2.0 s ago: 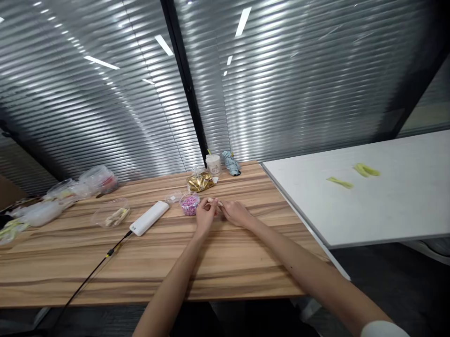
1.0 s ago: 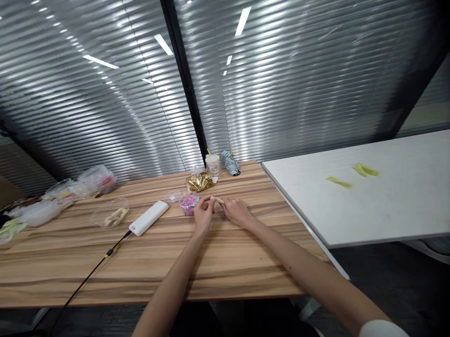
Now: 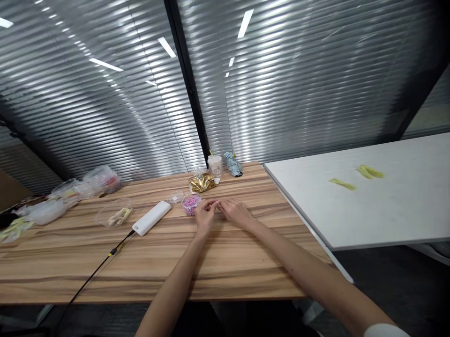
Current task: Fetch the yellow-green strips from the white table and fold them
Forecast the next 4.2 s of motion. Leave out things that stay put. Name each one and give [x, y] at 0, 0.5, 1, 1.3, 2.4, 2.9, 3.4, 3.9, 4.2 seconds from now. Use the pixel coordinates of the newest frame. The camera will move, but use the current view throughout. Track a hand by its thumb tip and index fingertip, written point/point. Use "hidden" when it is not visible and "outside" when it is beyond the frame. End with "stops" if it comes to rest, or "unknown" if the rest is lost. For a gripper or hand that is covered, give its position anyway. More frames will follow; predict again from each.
left hand: [217, 202]/[218, 201] [195, 197]/[194, 198] [199, 199]/[199, 199] [200, 199]/[199, 200] [192, 197]/[195, 198] [192, 198]/[192, 195] [192, 198]/[191, 194] [192, 198]/[193, 196] [205, 199]/[205, 197]

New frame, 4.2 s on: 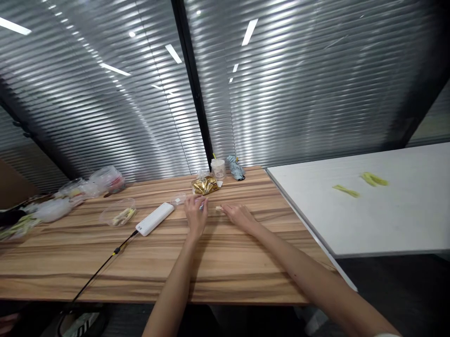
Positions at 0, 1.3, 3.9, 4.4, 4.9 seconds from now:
small pale folded strip: [219, 209] [106, 211] hidden hidden hidden
bunch of yellow-green strips: [374, 180] [374, 180] [374, 180] [372, 176] [340, 174]
left hand: [208, 201]/[208, 200] [110, 217]/[106, 216] unknown
right hand: [222, 210]/[223, 211] [226, 207]/[225, 208] [342, 187]/[340, 186] [349, 178]/[352, 180] unknown

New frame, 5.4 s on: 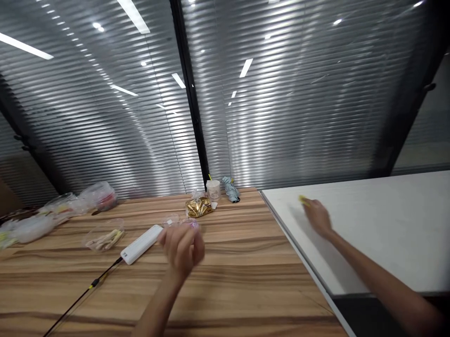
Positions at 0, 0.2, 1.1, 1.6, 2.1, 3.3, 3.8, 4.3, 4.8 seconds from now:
yellow-green strip: [303, 199] [232, 219] [220, 237] [219, 234] [222, 233] [222, 233] [223, 233] [223, 232] [227, 231]
bunch of yellow-green strips: [303, 199] [230, 220] [209, 244] [213, 258] stops
left hand: [193, 222]/[192, 218] [193, 219]/[192, 219] [212, 236]/[216, 231] [214, 236]/[220, 233] [220, 235]/[222, 237] [222, 237]/[226, 238] [223, 240]/[228, 240] [220, 236]/[226, 236] [222, 241]/[226, 239]
right hand: [304, 206]/[299, 200] [242, 225]/[235, 220] [233, 242]/[222, 234] [225, 239]/[221, 230] [224, 235]/[224, 232] [226, 233]/[228, 229] [226, 232]/[228, 230] [224, 232]/[222, 238] [224, 230]/[223, 241]

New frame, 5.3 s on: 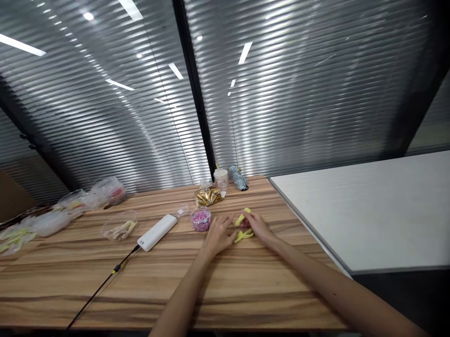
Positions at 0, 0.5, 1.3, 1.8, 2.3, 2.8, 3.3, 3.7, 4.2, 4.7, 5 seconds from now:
left hand: [236, 230]/[237, 213] [204, 212]/[205, 214] [205, 211]/[205, 217] [200, 208]/[202, 211] [203, 210]/[205, 207] [225, 217]/[228, 215] [231, 219]/[234, 218] [233, 221]/[237, 219] [233, 223]/[236, 218] stops

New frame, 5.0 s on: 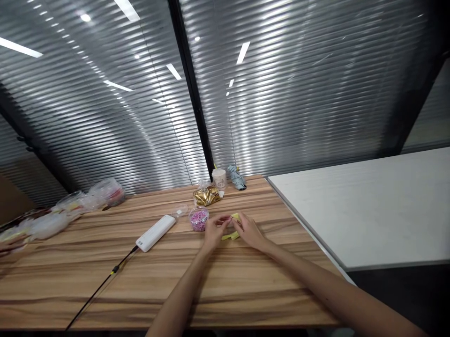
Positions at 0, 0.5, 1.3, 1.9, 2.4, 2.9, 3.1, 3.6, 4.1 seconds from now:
left hand: [230, 220]/[231, 217] [231, 220]/[232, 217] [232, 221]/[231, 217] [235, 227]/[237, 228] unknown
right hand: [235, 221]/[234, 222] [236, 221]/[233, 222] [236, 219]/[237, 224] [240, 215]/[238, 216] [234, 221]/[231, 220] [235, 226]/[228, 211] [234, 228]/[228, 212] [234, 230]/[229, 211] [232, 232]/[222, 221]

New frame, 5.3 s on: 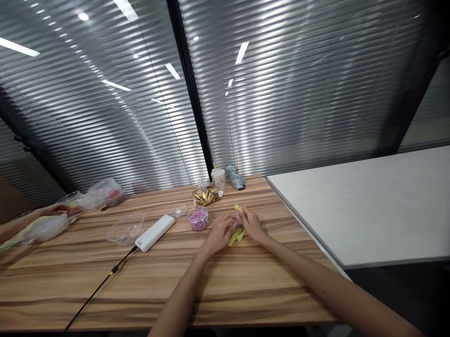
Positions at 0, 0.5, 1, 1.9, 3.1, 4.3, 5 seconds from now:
yellow-green strip: [238, 208] [237, 208] [227, 225] [229, 222] [227, 223] [225, 223] [228, 217]
left hand: [237, 224]/[241, 227] [235, 220]/[235, 224] [226, 223]/[227, 226] [225, 220]/[228, 222] [221, 215]/[227, 222] [222, 214]/[225, 218] [222, 213]/[223, 214]
right hand: [240, 212]/[235, 211] [240, 211]/[236, 211] [234, 228]/[228, 225] [234, 227]/[228, 223] [235, 227]/[229, 224] [235, 227]/[226, 221] [236, 222]/[229, 217]

